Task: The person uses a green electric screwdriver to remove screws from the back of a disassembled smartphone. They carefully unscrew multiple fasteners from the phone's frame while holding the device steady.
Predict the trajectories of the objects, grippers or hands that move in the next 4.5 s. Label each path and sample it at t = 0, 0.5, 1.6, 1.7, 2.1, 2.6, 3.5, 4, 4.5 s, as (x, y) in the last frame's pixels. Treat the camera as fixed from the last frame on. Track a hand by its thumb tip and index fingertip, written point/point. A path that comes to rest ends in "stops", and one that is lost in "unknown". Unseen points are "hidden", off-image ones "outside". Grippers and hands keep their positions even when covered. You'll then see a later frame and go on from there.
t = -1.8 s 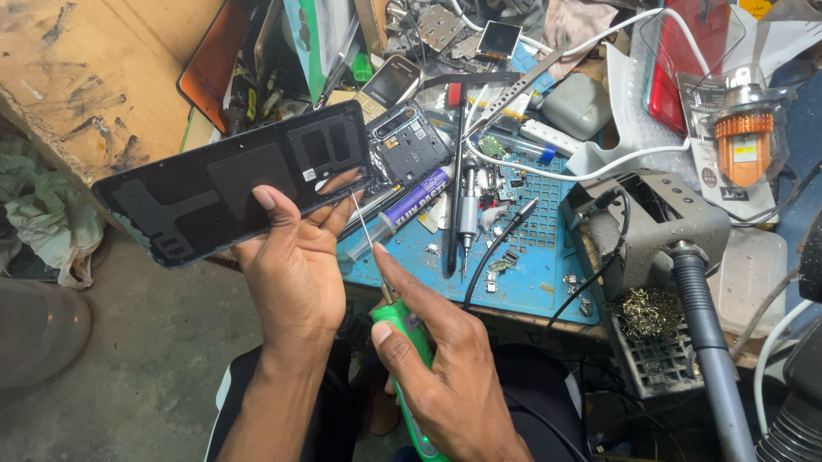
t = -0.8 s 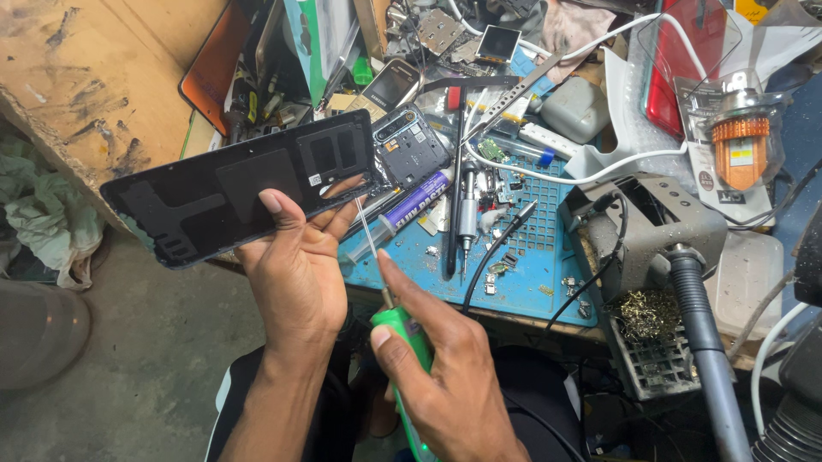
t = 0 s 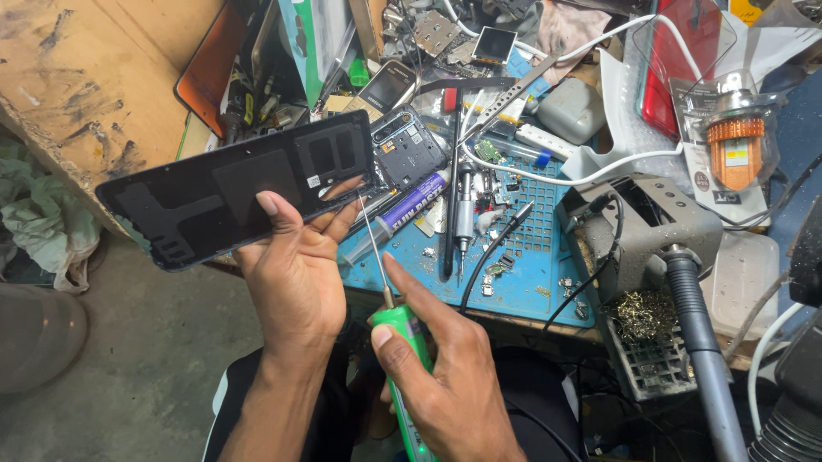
black phone back cover: (238, 189) (331, 195) (363, 289) (340, 260) (333, 193) (382, 187) (405, 201) stops
green electric screwdriver: (403, 359) (435, 343) (443, 339) (449, 335) (445, 335) (477, 316) (401, 354) stops
left hand: (266, 189)/(280, 154) (354, 226)/(359, 179) (374, 233)/(393, 196) (326, 202)/(333, 163) (275, 189)/(257, 166) (335, 192)/(327, 162) (341, 191)/(363, 164) (319, 188)/(363, 169) (320, 188)/(368, 169)
right hand: (376, 333)/(387, 261) (455, 312)/(441, 231) (441, 319)/(431, 243) (450, 318)/(445, 239) (440, 305)/(441, 237) (467, 299)/(524, 219) (381, 332)/(376, 255) (382, 335)/(377, 253) (378, 339)/(375, 259)

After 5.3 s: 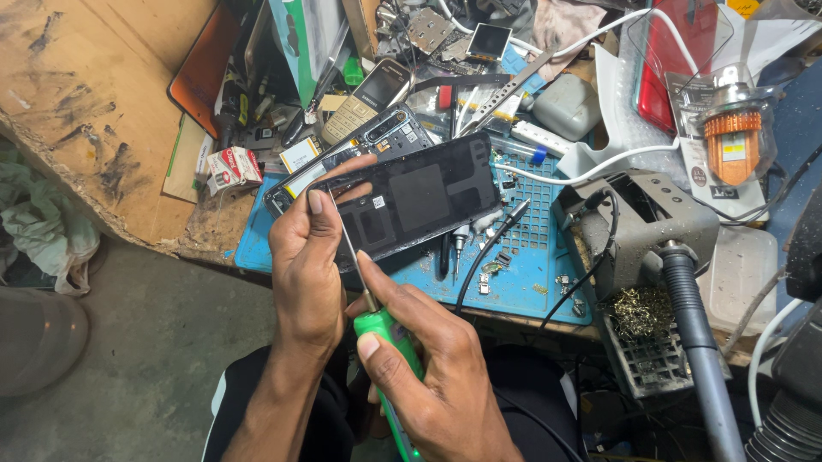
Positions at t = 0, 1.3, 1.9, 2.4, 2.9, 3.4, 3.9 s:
right hand: (369, 347)/(365, 262) (369, 349)/(368, 253) (371, 349)/(371, 262) (375, 339)/(378, 257) (376, 334)/(378, 251) (374, 342)/(377, 255) (375, 343)/(376, 259)

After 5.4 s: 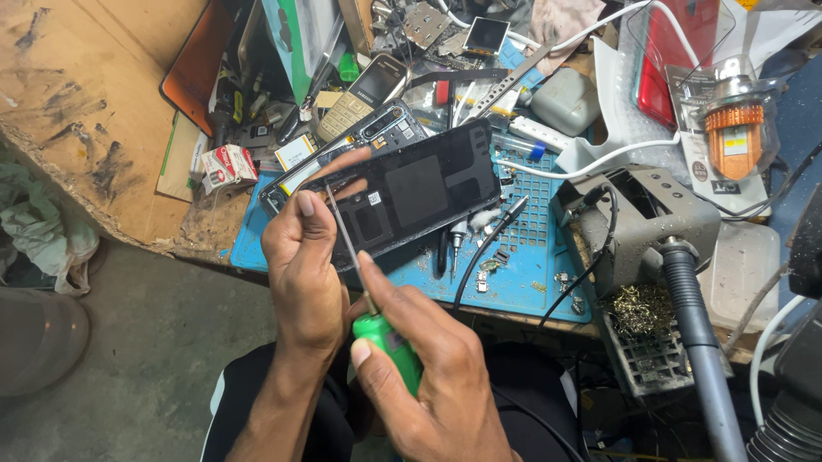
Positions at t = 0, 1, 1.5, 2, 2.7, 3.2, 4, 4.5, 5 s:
left hand: (305, 188)/(359, 165) (305, 188)/(360, 166) (303, 186)/(361, 167) (306, 186)/(366, 163) (292, 194)/(361, 159) (294, 193)/(364, 166) (292, 189)/(367, 161) (293, 195)/(369, 168) (252, 203)/(361, 159)

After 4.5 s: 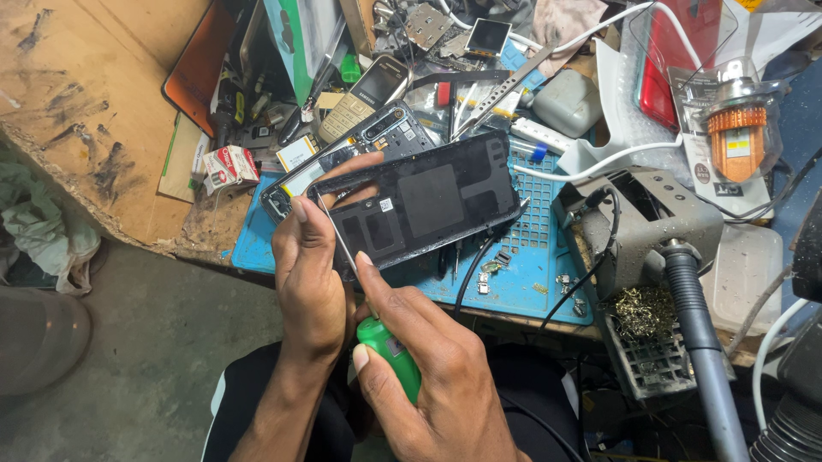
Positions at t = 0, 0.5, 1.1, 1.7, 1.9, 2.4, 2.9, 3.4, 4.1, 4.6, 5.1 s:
black phone back cover: (416, 201) (414, 203) (405, 192) (408, 191) (409, 193) (416, 196) (420, 194) (420, 192) (420, 182) (422, 178) (400, 181)
left hand: (296, 197)/(372, 170) (255, 205)/(363, 161) (233, 191)/(353, 154) (245, 200)/(356, 156) (238, 194)/(357, 157) (251, 191)/(365, 156) (263, 193)/(371, 161) (284, 194)/(374, 154) (310, 194)/(378, 152) (319, 195)/(378, 151) (314, 183)/(334, 134)
right hand: (364, 358)/(364, 260) (367, 362)/(363, 257) (365, 371)/(360, 268) (367, 364)/(366, 260) (365, 368)/(361, 268) (367, 361)/(365, 262) (367, 358)/(367, 260) (368, 358)/(369, 262) (368, 357)/(374, 261) (375, 344)/(391, 257) (372, 344)/(384, 253)

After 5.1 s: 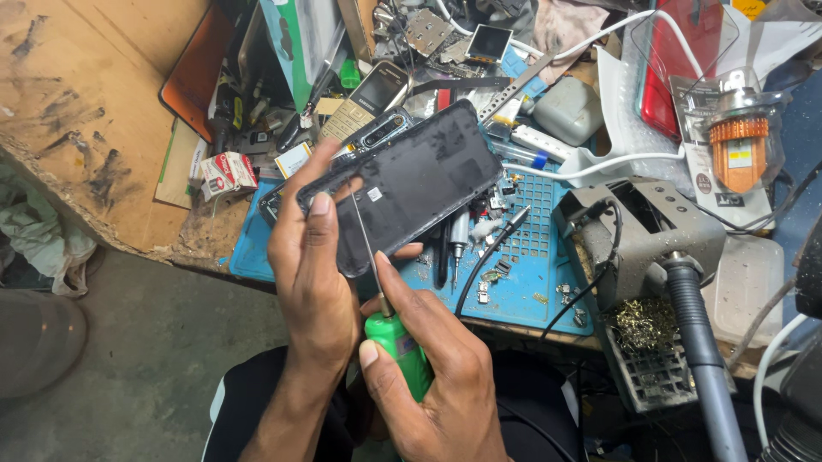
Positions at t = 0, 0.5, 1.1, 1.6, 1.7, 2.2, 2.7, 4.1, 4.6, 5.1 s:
black phone back cover: (401, 187) (409, 197) (385, 186) (441, 218) (460, 219) (460, 219) (460, 219) (449, 212) (444, 219) (426, 231)
green electric screwdriver: (399, 354) (394, 357) (396, 378) (426, 353) (433, 350) (436, 354) (434, 354) (423, 354) (419, 360) (417, 360)
left hand: (313, 188)/(334, 137) (330, 196)/(345, 204) (277, 176)/(292, 208) (347, 191)/(358, 194) (329, 185)/(331, 184) (292, 177)/(257, 193) (278, 173)/(308, 171) (329, 218)/(320, 224) (312, 196)/(313, 217) (278, 187)/(301, 207)
right hand: (371, 351)/(384, 259) (365, 353)/(378, 265) (367, 376)/(368, 286) (419, 333)/(427, 246) (427, 327)/(438, 246) (429, 333)/(444, 247) (427, 331)/(443, 248) (409, 338)/(420, 254) (406, 345)/(415, 253) (406, 347)/(414, 257)

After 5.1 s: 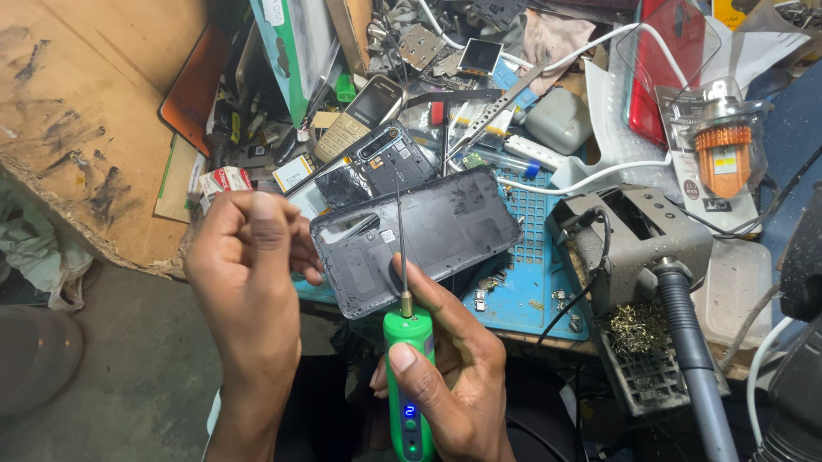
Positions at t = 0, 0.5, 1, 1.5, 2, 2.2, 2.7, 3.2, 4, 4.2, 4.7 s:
black phone back cover: (415, 241) (427, 236) (405, 247) (400, 253) (403, 252) (404, 254) (403, 252) (373, 224) (354, 224) stops
green electric screwdriver: (410, 368) (407, 370) (408, 372) (399, 381) (404, 377) (404, 377) (401, 378) (398, 367) stops
left hand: (269, 201)/(292, 220) (310, 220)/(294, 204) (293, 214)/(233, 214) (276, 220)/(207, 226) (277, 212)/(215, 196) (282, 218)/(224, 206) (277, 191)/(206, 150) (303, 204)/(345, 174) (277, 203)/(327, 174) stops
right hand: (398, 356)/(406, 266) (391, 356)/(403, 267) (403, 361)/(399, 267) (389, 372)/(384, 274) (397, 368)/(395, 270) (397, 367)/(397, 270) (390, 372)/(390, 274) (384, 354)/(397, 265) (385, 347)/(387, 263) stops

